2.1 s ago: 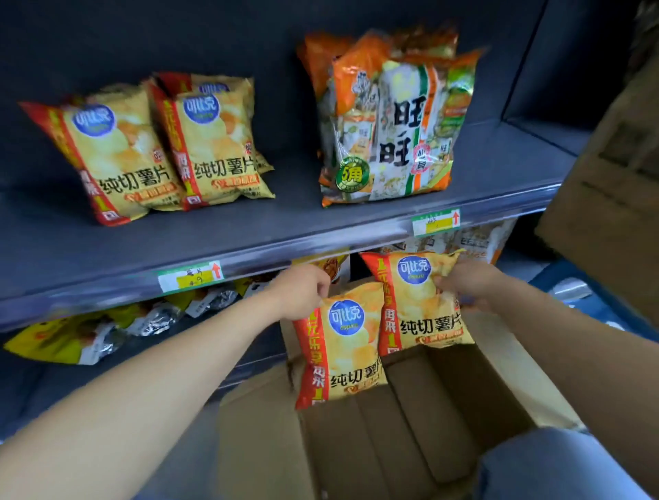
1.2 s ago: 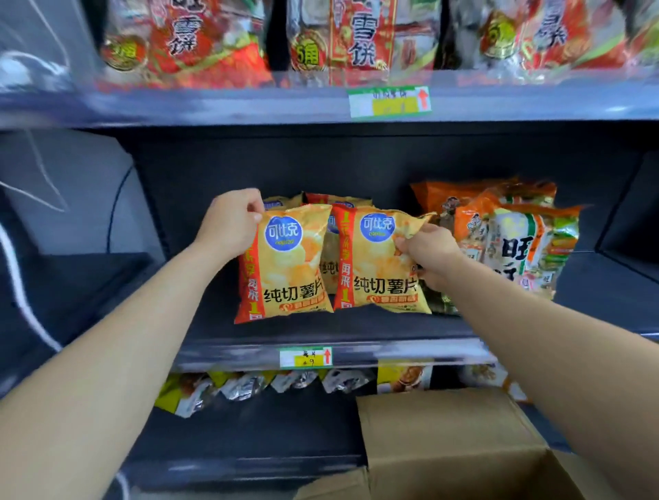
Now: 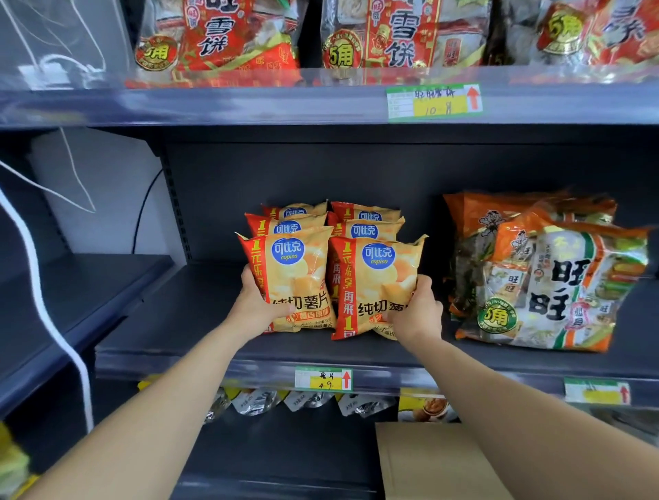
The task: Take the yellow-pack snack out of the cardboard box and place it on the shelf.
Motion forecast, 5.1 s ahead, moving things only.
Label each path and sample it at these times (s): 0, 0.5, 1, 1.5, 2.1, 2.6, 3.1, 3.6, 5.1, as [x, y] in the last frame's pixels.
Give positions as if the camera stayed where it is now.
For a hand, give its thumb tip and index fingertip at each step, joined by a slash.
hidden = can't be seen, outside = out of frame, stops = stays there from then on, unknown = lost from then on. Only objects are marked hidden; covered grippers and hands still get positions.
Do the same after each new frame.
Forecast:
orange and white rice cracker bag: [554, 283] [554, 283] [554, 283] [554, 283] [554, 283] [554, 283] [558, 285] [557, 280] [563, 273]
left hand: [295, 305]/[258, 261] [292, 301]/[256, 259] [291, 307]/[264, 270] [292, 306]/[274, 268] [286, 300]/[248, 263] [394, 276]/[382, 253] [517, 312]/[463, 262] [516, 311]/[482, 258] [300, 280]/[260, 234]
right hand: [385, 313]/[407, 285] [381, 308]/[409, 289] [383, 314]/[419, 292] [378, 314]/[412, 297] [380, 318]/[414, 300] [432, 290]/[466, 278] [563, 307]/[617, 292] [549, 304]/[618, 277] [369, 300]/[418, 265]

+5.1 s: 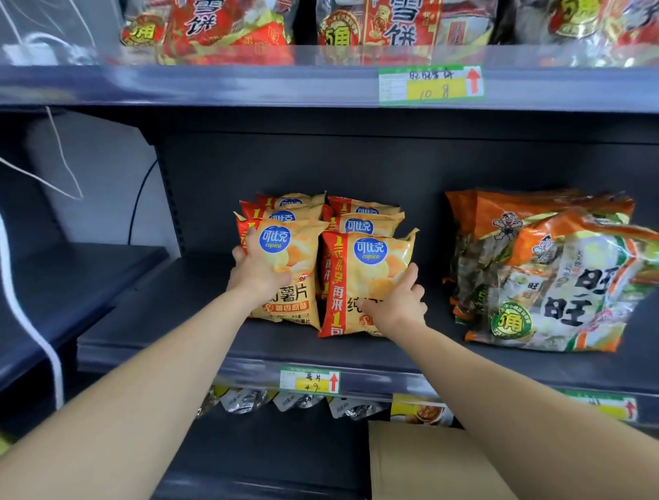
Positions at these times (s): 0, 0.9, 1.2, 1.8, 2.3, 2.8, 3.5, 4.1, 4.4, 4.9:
red snow cracker bag: [206, 29] [206, 29] [206, 29] [206, 29] [206, 29] [224, 91] [247, 141] [255, 135] [256, 134] [253, 123]
red snow cracker bag: [404, 29] [404, 29] [404, 29] [404, 29] [404, 29] [404, 29] [407, 27] [410, 47] [411, 49] [407, 44]
left hand: [290, 276]/[249, 227] [296, 275]/[255, 231] [351, 251]/[336, 214] outside outside outside [221, 46]/[243, 15] [228, 50]/[251, 21] [221, 61]/[233, 56] [220, 61]/[237, 51]
right hand: [361, 300]/[414, 264] [365, 297]/[417, 260] [373, 282]/[392, 249] outside outside outside outside [333, 21]/[346, 25] [331, 20]/[345, 21] [329, 14]/[340, 16]

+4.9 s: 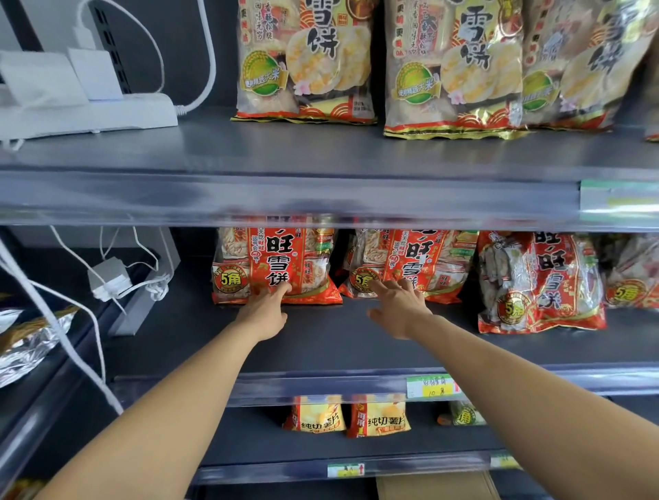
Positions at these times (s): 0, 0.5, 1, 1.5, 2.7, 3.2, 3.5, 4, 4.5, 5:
red snow cracker bag: [275, 263] [273, 264] [267, 275] stops
red snow cracker bag: [542, 281] [542, 281] [542, 283] [534, 284] [527, 272] [532, 269] [552, 268] [591, 264] stops
red snow cracker bag: [633, 273] [633, 273] [633, 273] [633, 273] outside outside outside outside outside hidden
left hand: [285, 312]/[290, 289] [321, 304]/[326, 284] [467, 309]/[468, 297] [526, 333]/[532, 299] [539, 314]/[532, 281] [538, 308]/[529, 275] [556, 314]/[544, 279] [577, 324]/[552, 290] outside/[639, 275] [541, 91]/[518, 66]
right hand: [369, 309]/[369, 281] [390, 316]/[389, 284] [526, 328]/[521, 303] [574, 332]/[544, 306] [636, 315]/[609, 303] [650, 304]/[625, 301] [639, 311]/[610, 297] [629, 316]/[600, 299] outside [599, 81]/[557, 82]

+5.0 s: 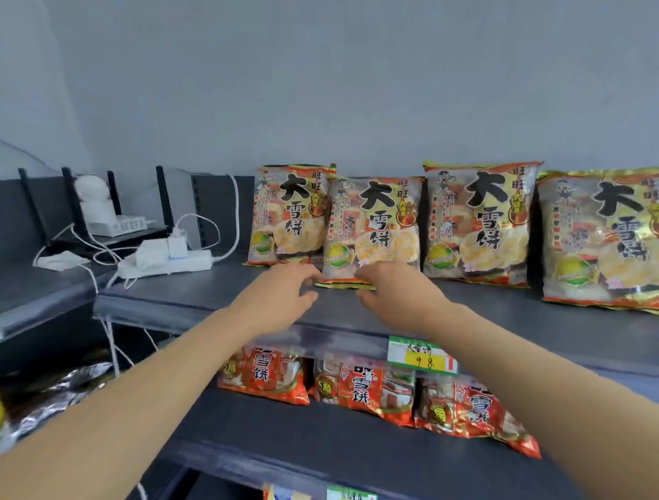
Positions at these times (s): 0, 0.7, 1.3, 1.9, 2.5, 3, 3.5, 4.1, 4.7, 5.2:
left hand: [317, 291]/[325, 273] [305, 251]/[310, 234] [309, 257]/[319, 238] [444, 263]/[453, 247] [464, 259]/[461, 225] [466, 257]/[470, 225] [463, 254]/[464, 222] [453, 266]/[458, 232] [377, 253]/[389, 240] [367, 255]/[378, 242]
right hand: [361, 285]/[360, 278] [346, 274]/[343, 258] [353, 266]/[350, 249] [499, 276]/[497, 273] [560, 293]/[554, 275] [558, 292]/[553, 273] [561, 295]/[556, 273] [514, 274]/[505, 261] [428, 258]/[421, 248] [406, 262]/[407, 249]

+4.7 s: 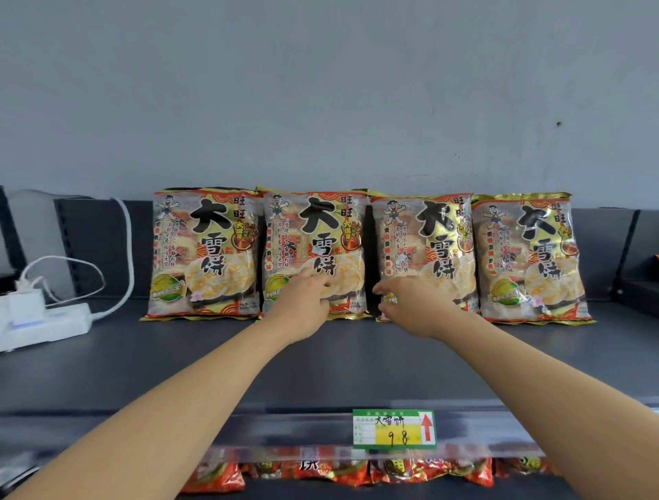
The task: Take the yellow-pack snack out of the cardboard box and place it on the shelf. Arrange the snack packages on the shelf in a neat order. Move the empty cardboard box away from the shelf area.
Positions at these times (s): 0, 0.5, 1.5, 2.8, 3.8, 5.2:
left hand: [324, 296]/[334, 278] [312, 300]/[323, 282] outside outside outside unknown
right hand: [382, 299]/[371, 284] [360, 306]/[356, 289] outside outside outside unknown

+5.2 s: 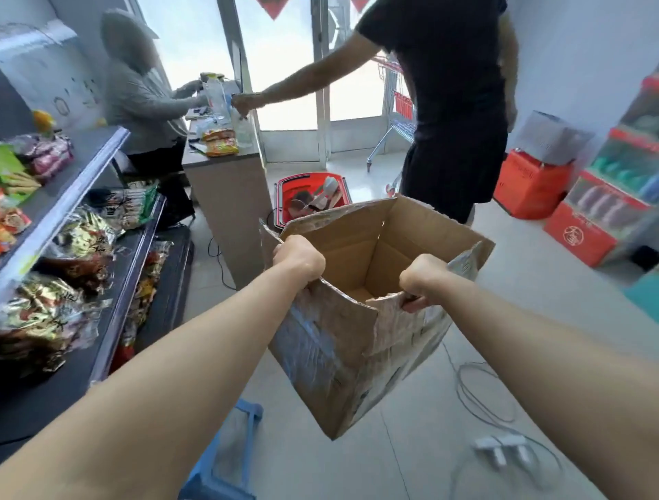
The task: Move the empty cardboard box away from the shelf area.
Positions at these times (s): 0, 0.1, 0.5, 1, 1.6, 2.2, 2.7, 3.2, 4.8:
taped empty cardboard box: [366, 304] [387, 297] [445, 276] [451, 254] [476, 215] [494, 168] [482, 142] [450, 118] [436, 101]
left hand: [305, 264]/[298, 258] [329, 256]/[324, 253] [394, 234]/[390, 238] [411, 212]/[413, 217] [432, 183]/[432, 188] [460, 143]/[461, 147] [453, 120]/[456, 126] [422, 105]/[426, 109] [418, 94]/[413, 98]
right hand: [410, 289]/[407, 296] [431, 285]/[430, 288] [485, 273]/[481, 276] [489, 256]/[490, 260] [506, 218]/[505, 221] [523, 169]/[525, 176] [504, 140]/[506, 145] [471, 113]/[470, 116] [456, 95]/[459, 99]

